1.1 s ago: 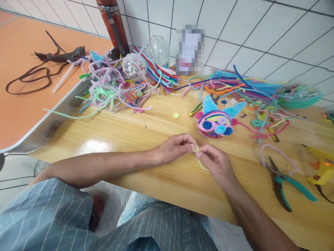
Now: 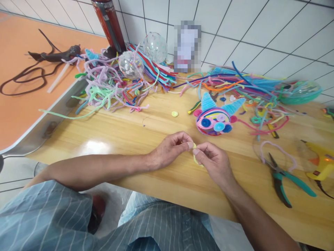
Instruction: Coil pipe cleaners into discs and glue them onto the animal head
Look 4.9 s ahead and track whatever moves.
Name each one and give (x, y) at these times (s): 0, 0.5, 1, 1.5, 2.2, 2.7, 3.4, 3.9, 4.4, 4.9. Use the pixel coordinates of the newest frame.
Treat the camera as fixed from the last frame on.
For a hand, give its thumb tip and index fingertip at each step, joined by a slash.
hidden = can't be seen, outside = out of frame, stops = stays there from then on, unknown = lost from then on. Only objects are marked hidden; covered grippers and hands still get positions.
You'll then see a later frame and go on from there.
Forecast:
yellow pipe cleaner coil: (195, 153) (196, 149) (196, 152) (196, 151) (196, 145) (196, 147) (195, 149) (197, 146) (196, 146) (198, 149)

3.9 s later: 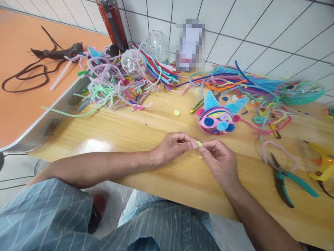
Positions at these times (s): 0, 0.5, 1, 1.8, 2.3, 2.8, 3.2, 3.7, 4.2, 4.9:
left hand: (202, 146)/(196, 149) (199, 146)/(195, 148) (200, 148)/(199, 148) (201, 144)/(195, 147) (195, 145)/(194, 148) (198, 145)/(195, 147) (199, 145)/(195, 147) (199, 143)/(194, 146) (195, 144)/(194, 146) (198, 147)/(195, 148)

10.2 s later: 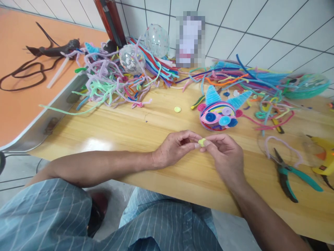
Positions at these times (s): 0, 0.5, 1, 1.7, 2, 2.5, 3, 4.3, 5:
yellow pipe cleaner coil: (202, 142) (201, 146) (203, 149) (203, 150) (204, 146) (202, 146) (200, 147) (202, 144) (199, 145)
left hand: (200, 145)/(201, 143) (201, 147)/(202, 145) (203, 151)/(203, 148) (204, 151)/(203, 149) (205, 147)/(204, 145) (204, 145)/(198, 146) (203, 146)/(198, 148) (203, 144)/(197, 145) (201, 144)/(194, 145)
right hand: (201, 140)/(205, 142) (199, 144)/(204, 144) (202, 147)/(207, 147) (203, 149)/(206, 148) (202, 144)/(207, 143) (200, 146)/(207, 143) (200, 146)/(202, 145) (199, 146)/(202, 152) (197, 148)/(203, 154)

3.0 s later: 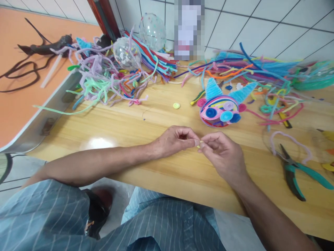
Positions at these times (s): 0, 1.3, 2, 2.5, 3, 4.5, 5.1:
yellow pipe cleaner coil: (200, 144) (202, 142) (199, 143) (200, 138) (201, 136) (202, 137) (198, 140)
left hand: (203, 144)/(197, 145) (203, 142)/(196, 142) (200, 142)/(193, 143) (201, 137)/(194, 137) (202, 143)/(197, 135) (203, 142)/(197, 143) (183, 112)/(182, 111)
right hand: (200, 144)/(203, 143) (199, 144)/(202, 150) (197, 146)/(203, 152) (201, 139)/(202, 143) (202, 138)/(204, 143) (200, 138)/(201, 145) (199, 139)/(201, 140)

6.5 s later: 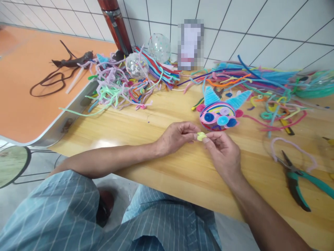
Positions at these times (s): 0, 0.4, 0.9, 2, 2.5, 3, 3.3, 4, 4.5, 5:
yellow pipe cleaner coil: (202, 136) (200, 137) (211, 136) (217, 134) (215, 131) (215, 130) (216, 129) (216, 130) (209, 134) (209, 134)
yellow pipe cleaner disc: (200, 137) (197, 137) (202, 136) (212, 131) (211, 139) stops
left hand: (205, 140)/(200, 135) (201, 141)/(198, 137) (207, 140)/(197, 137) (216, 134)/(206, 133) (219, 135)/(210, 134) (216, 133)/(210, 135) (217, 133)/(211, 136) (217, 134)/(212, 136) (206, 131)/(199, 130) (217, 131)/(207, 108)
right hand: (203, 138)/(204, 139) (201, 139)/(203, 139) (209, 138)/(215, 141) (218, 135)/(221, 137) (215, 135)/(216, 137) (215, 133)/(216, 137) (216, 132)/(217, 137) (217, 133)/(217, 137) (222, 138)/(219, 140) (221, 136)/(227, 118)

